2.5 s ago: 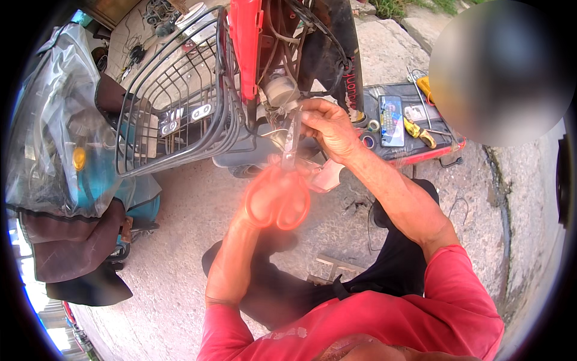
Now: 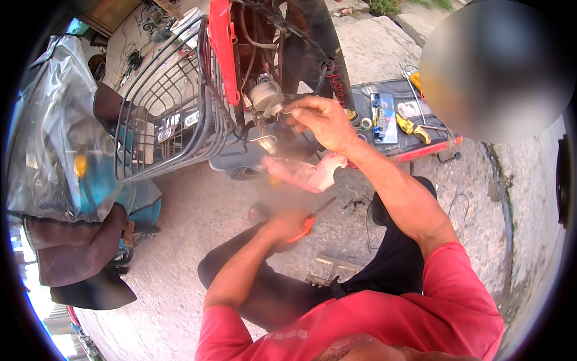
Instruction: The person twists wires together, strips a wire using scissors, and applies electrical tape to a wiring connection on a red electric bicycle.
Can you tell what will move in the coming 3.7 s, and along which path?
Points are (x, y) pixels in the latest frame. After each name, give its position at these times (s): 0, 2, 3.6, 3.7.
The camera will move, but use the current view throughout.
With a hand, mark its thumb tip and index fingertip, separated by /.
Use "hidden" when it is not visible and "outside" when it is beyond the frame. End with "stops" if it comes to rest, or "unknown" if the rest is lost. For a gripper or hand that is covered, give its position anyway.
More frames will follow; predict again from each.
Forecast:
orange-handled scissors: (310, 219) (322, 226) stops
thin electrical wires: (283, 111) (288, 123) (293, 125) (294, 125)
left hand: (312, 231)/(307, 220) (279, 126)/(282, 118) stops
right hand: (293, 114)/(287, 112) (294, 128)/(291, 128) (303, 116)/(308, 129) (300, 116)/(305, 129)

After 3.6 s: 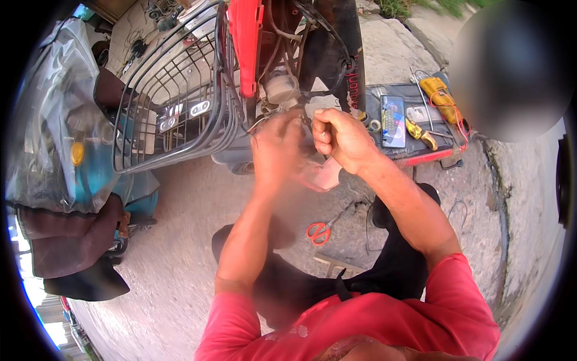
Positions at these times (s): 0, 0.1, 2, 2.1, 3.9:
thin electrical wires: (307, 122) (307, 121) (294, 121) stops
left hand: (295, 121)/(296, 113) (294, 120)/(295, 113) (287, 128)/(287, 124) stops
right hand: (319, 113)/(323, 127) (315, 113)/(319, 127) (297, 116)/(297, 123) (297, 116)/(297, 123) (300, 116)/(302, 124)

